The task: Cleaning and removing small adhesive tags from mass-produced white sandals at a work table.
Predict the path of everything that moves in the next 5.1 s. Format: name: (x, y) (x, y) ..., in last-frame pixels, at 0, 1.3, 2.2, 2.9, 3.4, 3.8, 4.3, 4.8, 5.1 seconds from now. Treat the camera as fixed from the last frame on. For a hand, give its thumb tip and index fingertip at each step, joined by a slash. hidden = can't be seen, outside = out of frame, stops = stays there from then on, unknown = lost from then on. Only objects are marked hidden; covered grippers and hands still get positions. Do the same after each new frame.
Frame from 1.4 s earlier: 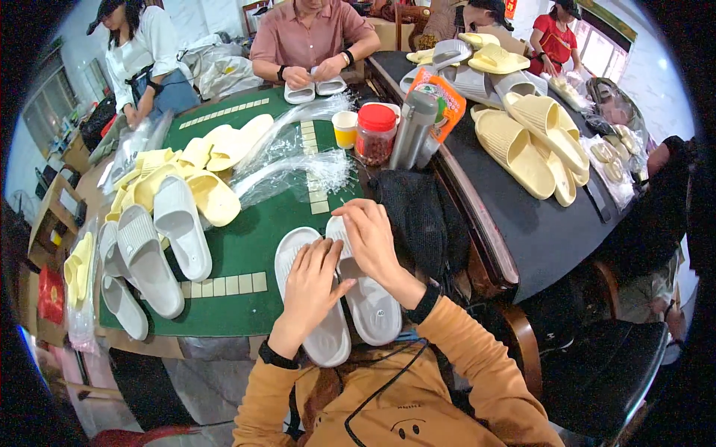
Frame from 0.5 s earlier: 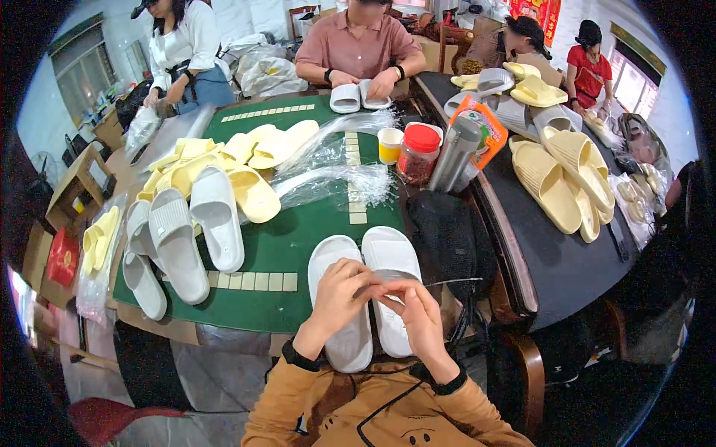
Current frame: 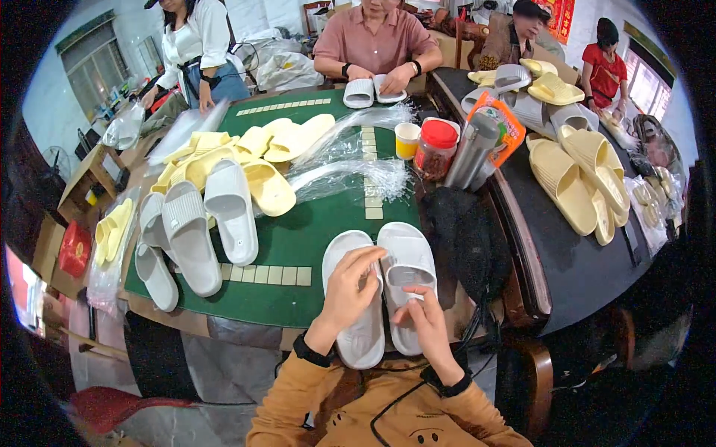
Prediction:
thin clear plastic tag fastener: (394, 279) (400, 298) hidden hidden hidden hidden hidden hidden (414, 224)
left hand: (376, 271)/(383, 255) (334, 312)/(346, 310) (340, 325)/(340, 308) (357, 323)/(348, 295) (384, 314)/(359, 275) (398, 321)/(371, 276) (395, 301)/(368, 277) (397, 297)/(373, 280) (397, 297)/(374, 281)
right hand: (415, 300)/(404, 292) (405, 302)/(408, 292) (399, 308)/(391, 305) (424, 318)/(423, 315) (407, 299)/(405, 279) (395, 284)/(395, 277) (396, 283)/(395, 275) (407, 291)/(403, 273) (424, 223)/(421, 216)

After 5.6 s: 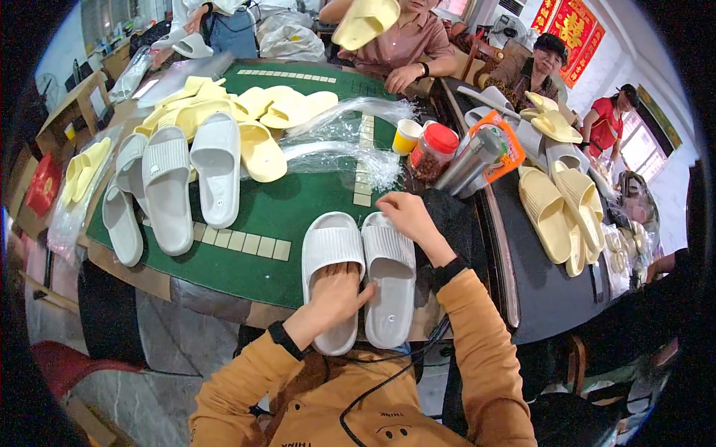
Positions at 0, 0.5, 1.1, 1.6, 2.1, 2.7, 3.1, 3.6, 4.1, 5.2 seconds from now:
thin clear plastic tag fastener: (377, 205) (356, 213) (351, 226) (356, 214) (358, 217) stops
left hand: (375, 285)/(350, 274) (379, 284)/(351, 281) (358, 279)/(347, 271) (351, 221)/(358, 208) (352, 223)/(352, 216) (354, 219)/(353, 217) stops
right hand: (382, 203)/(380, 203) (355, 216)/(358, 215) (354, 226)/(356, 224) (364, 220)/(362, 215) (363, 220)/(370, 200) (369, 220)/(368, 217) stops

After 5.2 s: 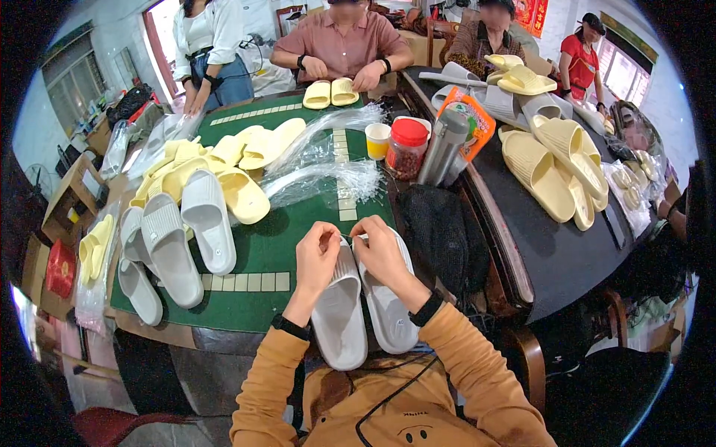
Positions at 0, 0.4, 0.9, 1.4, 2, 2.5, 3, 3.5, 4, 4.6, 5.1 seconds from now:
left hand: (336, 236)/(336, 233) (340, 238)/(341, 236) (336, 234)/(337, 234) (345, 240)/(346, 236) (345, 241)/(347, 236) (343, 240)/(346, 236) (343, 240)/(344, 237) (338, 239)/(340, 236) (337, 239)/(339, 231) (340, 243)/(314, 205) (336, 237)/(317, 213)
right hand: (358, 238)/(357, 234) (355, 240)/(355, 233) (356, 242)/(356, 236) (358, 241)/(356, 235) (356, 240)/(355, 235) (358, 207)/(360, 184) (357, 242)/(352, 238) (352, 245)/(352, 241) (353, 243)/(353, 238) (350, 244)/(348, 235) (352, 242)/(357, 236)

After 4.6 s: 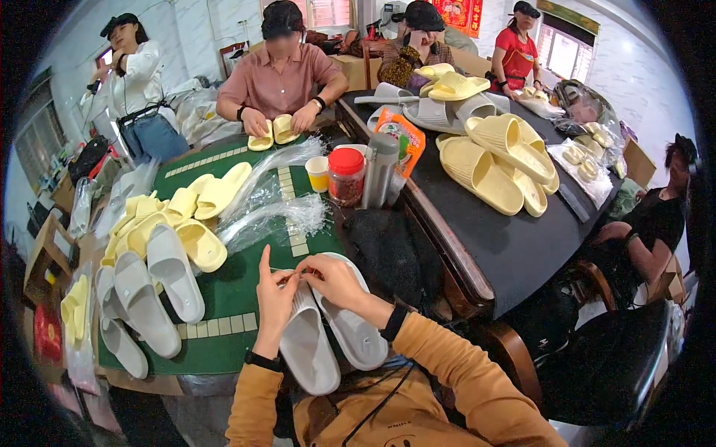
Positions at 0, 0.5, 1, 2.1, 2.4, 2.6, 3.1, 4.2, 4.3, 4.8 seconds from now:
left hand: (297, 277)/(267, 246) (293, 272)/(271, 253) (301, 275)/(299, 273) stops

